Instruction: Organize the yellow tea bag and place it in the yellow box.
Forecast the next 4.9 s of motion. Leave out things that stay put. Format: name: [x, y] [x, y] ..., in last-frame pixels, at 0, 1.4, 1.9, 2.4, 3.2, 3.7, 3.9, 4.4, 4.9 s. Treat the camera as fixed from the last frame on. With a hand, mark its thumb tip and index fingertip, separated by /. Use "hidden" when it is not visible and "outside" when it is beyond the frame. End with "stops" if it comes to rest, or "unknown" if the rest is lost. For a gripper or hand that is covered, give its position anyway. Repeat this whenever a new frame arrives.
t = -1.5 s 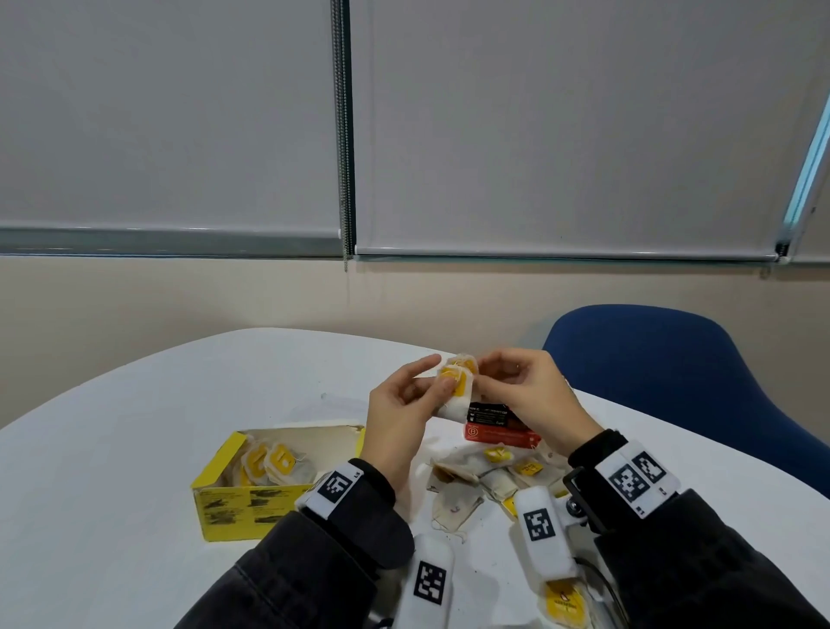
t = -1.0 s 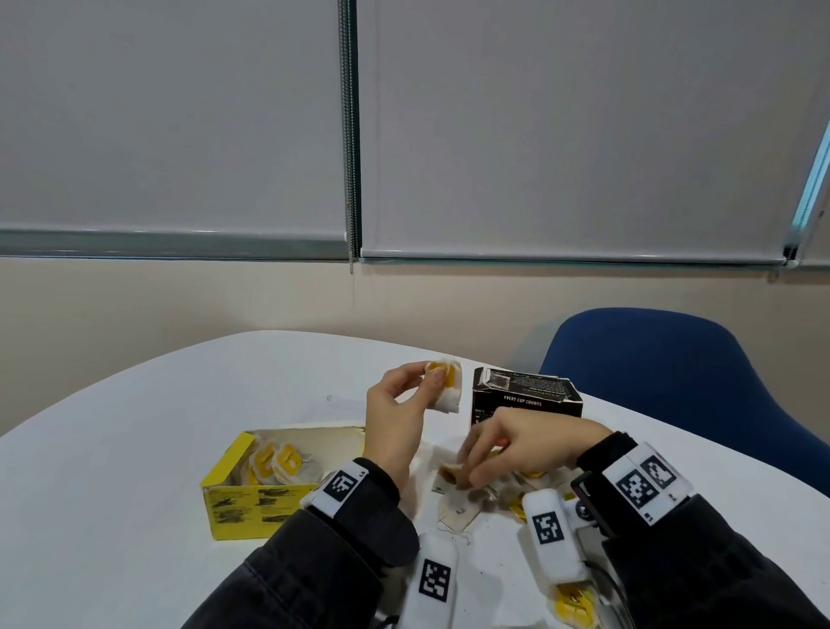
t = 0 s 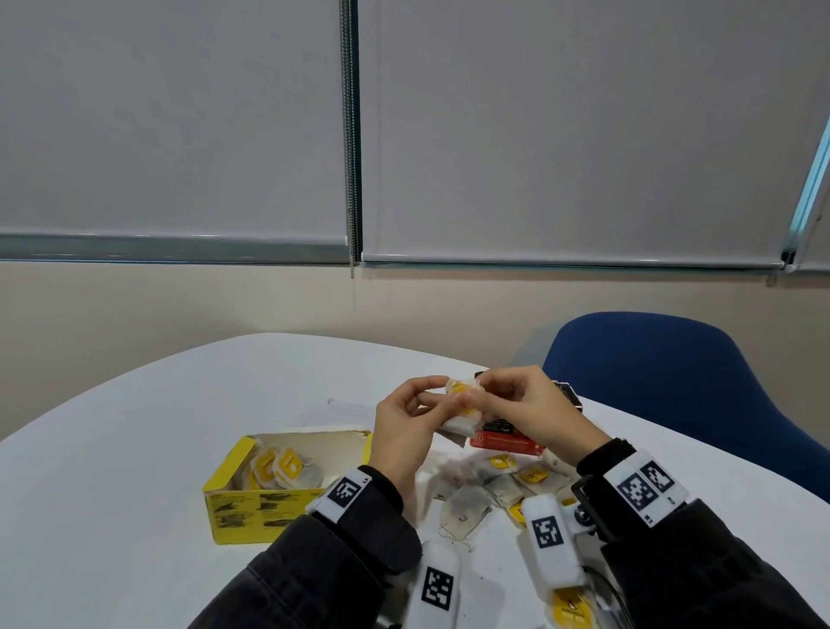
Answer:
bunch of yellow-tagged tea bags: [463, 406] [457, 427] [438, 430] [398, 451] [326, 524] [318, 516] [319, 522] [300, 525] [329, 529]
left hand: [461, 396]/[450, 382] [436, 423]/[461, 426] [387, 367]/[389, 388] [287, 521]/[268, 555] [309, 584]/[336, 485] [309, 584]/[322, 468] [308, 585]/[303, 477] [307, 586]/[299, 480] [315, 577]/[303, 480]
right hand: [465, 390]/[461, 400] [453, 434]/[449, 429] [443, 425]/[437, 422] [395, 443]/[396, 445] [334, 538]/[319, 521] [337, 509]/[323, 507] [339, 544]/[333, 518] [330, 558]/[320, 548] [331, 522]/[324, 507]

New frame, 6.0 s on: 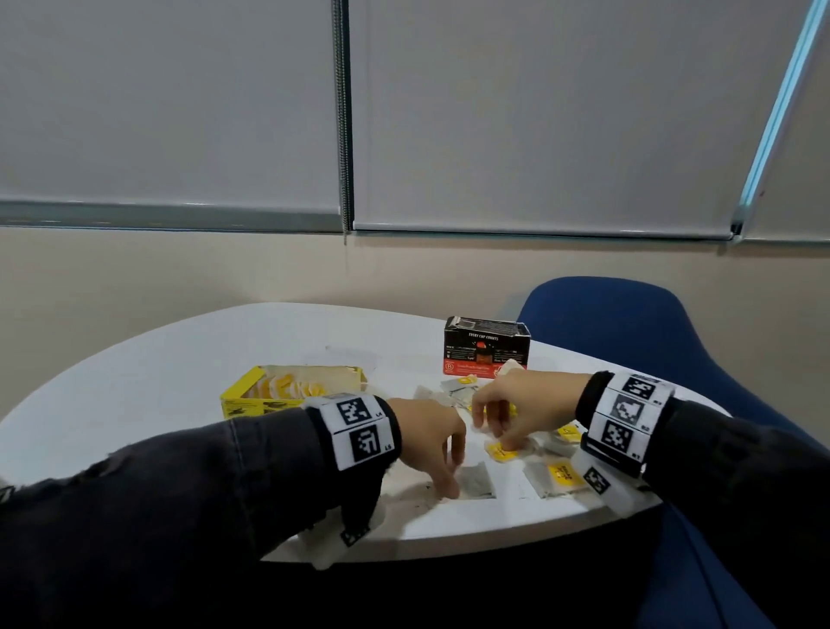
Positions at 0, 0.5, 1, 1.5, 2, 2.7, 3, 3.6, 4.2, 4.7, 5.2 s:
bunch of yellow-tagged tea bags: [472, 481] [433, 448] [447, 424] [476, 399] [471, 392] [477, 349] [471, 349] [471, 351] [455, 345] [447, 345] [439, 337]
left hand: [467, 489]/[460, 460] [420, 422]/[445, 438] [454, 416]/[455, 398] [477, 379]/[470, 358] [476, 374]/[471, 372] [477, 334]/[476, 333] [471, 336]/[467, 328] [468, 337]/[466, 342] [451, 332]/[446, 335] [440, 333]/[440, 330] [429, 325]/[428, 326]
right hand: [499, 445]/[484, 434] [506, 441]/[487, 435] [494, 421]/[489, 411] [473, 375]/[479, 363] [548, 468]/[564, 453] [514, 343]/[508, 335] [478, 332]/[482, 332] [505, 404]/[503, 396] [453, 324]/[452, 323] [450, 324]/[445, 337] [437, 346]/[434, 342]

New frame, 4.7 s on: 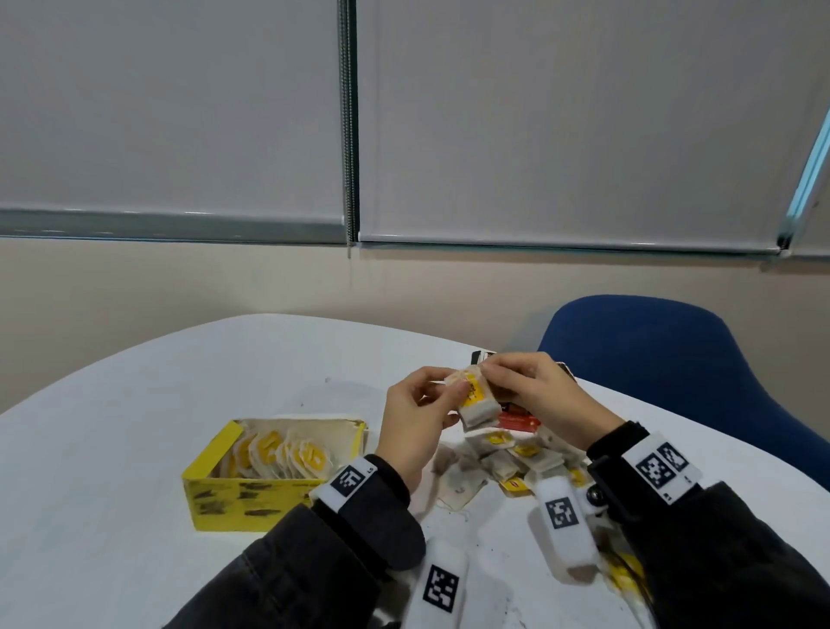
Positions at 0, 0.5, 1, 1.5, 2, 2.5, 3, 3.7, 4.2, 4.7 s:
yellow cardboard tea box: [266, 475] [266, 475] [266, 475] [266, 475] [297, 496] [304, 493] [285, 495] [275, 477] stops
bunch of yellow-tagged tea bags: [475, 396] [465, 385] [423, 393] [338, 422] [335, 435] [334, 436] [333, 438] stops
bunch of yellow-tagged tea bags: hidden hidden hidden hidden hidden hidden hidden [619, 549] [619, 549] [605, 521]
left hand: [466, 380]/[465, 376] [453, 370]/[451, 371] [415, 381]/[406, 392] [327, 415]/[310, 426] [334, 426]/[313, 427] [352, 431]/[318, 435] [328, 446]/[307, 451] [317, 458]/[302, 442] [476, 490]/[471, 439] [505, 498]/[498, 443]
right hand: [479, 369]/[471, 384] [464, 399]/[458, 390] [431, 383]/[418, 389] [367, 411]/[363, 400] [378, 438]/[326, 430] [384, 459]/[377, 467] [372, 479]/[373, 461] [616, 496]/[572, 424] [531, 498]/[494, 427] [611, 540]/[599, 509]

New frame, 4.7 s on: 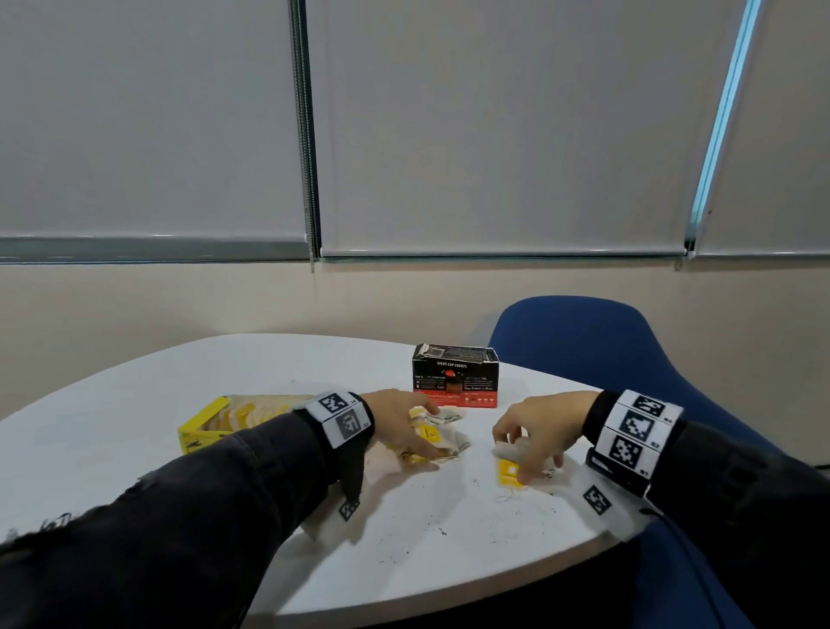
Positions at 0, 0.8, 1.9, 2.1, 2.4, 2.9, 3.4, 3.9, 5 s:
bunch of yellow-tagged tea bags: [514, 467] [425, 344] [427, 364] [425, 365] [424, 351] [406, 365] [402, 361] [400, 361] [407, 370]
left hand: [437, 456]/[435, 417] [396, 347]/[395, 346] [387, 358]/[392, 370] [381, 360]/[385, 370] [395, 348]/[393, 365] [391, 368]/[391, 372] [400, 352]/[403, 355] [404, 356]/[407, 364] [392, 364]/[396, 352]
right hand: [518, 481]/[510, 459] [419, 343]/[423, 330] [422, 348]/[419, 357] [420, 354]/[421, 359] [421, 344]/[426, 355] [418, 354]/[417, 358] [405, 357]/[409, 359] [405, 351]/[403, 355] [416, 362]/[418, 365]

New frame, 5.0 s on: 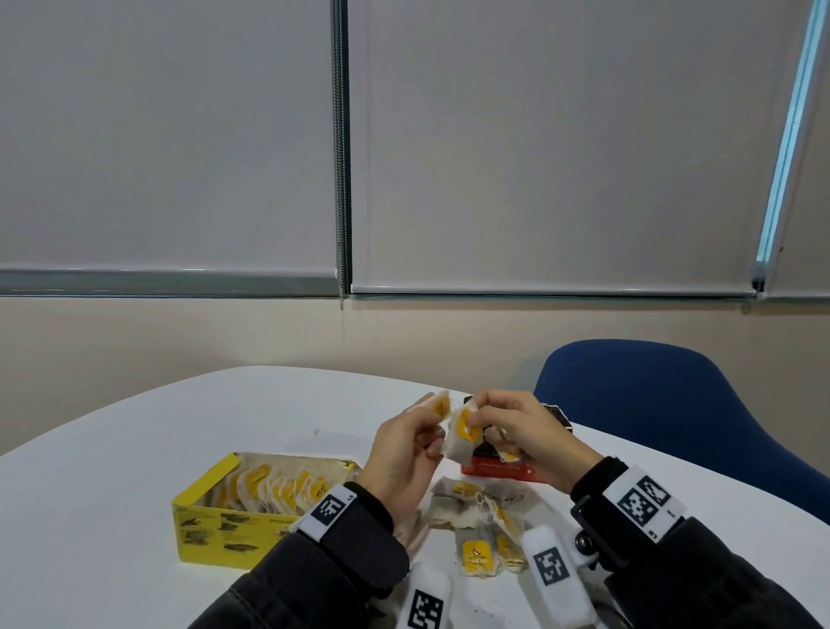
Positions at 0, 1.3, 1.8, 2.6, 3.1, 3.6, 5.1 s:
left hand: [439, 419]/[444, 404] [428, 419]/[440, 417] [441, 404]/[449, 417] [456, 413]/[471, 427] [464, 405]/[465, 432] [442, 413]/[440, 419] [447, 410]/[449, 409]
right hand: [468, 417]/[472, 423] [470, 403]/[457, 401] [472, 400]/[470, 400] [470, 410]/[472, 412] [470, 410]/[475, 412] [476, 417]/[472, 395] [458, 425]/[459, 406]

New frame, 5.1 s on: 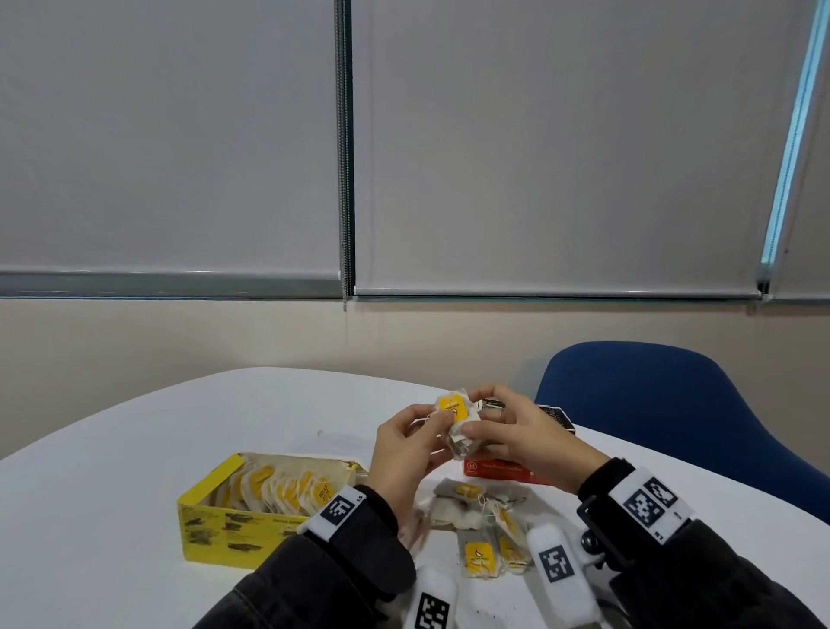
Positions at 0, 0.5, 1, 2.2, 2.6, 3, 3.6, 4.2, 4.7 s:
yellow cardboard tea box: [261, 510] [261, 510] [261, 510] [206, 536] [205, 535] [231, 543] stops
bunch of yellow-tagged tea bags: [456, 420] [450, 418] [352, 440] [286, 489] [286, 489] [286, 489] hidden hidden hidden
yellow-tagged tea bag: hidden hidden hidden hidden hidden hidden [499, 523] [511, 493] [469, 399]
yellow-tagged tea bag: hidden hidden [393, 520] [393, 520] [393, 520] [393, 520] [393, 520] [397, 529] [442, 423]
left hand: [450, 411]/[452, 411] [438, 405]/[457, 412] [347, 422]/[330, 447] [231, 485]/[194, 480] [223, 482]/[202, 464] [210, 485]/[206, 458] [346, 415]/[349, 397] [403, 517]/[388, 492] [434, 406]/[436, 419]
right hand: [461, 426]/[462, 407] [460, 421]/[458, 414] [406, 441]/[403, 435] [318, 513]/[303, 503] [322, 503]/[296, 504] [433, 466]/[417, 456] [518, 553]/[511, 520] [509, 494]/[530, 501] [468, 406]/[475, 408]

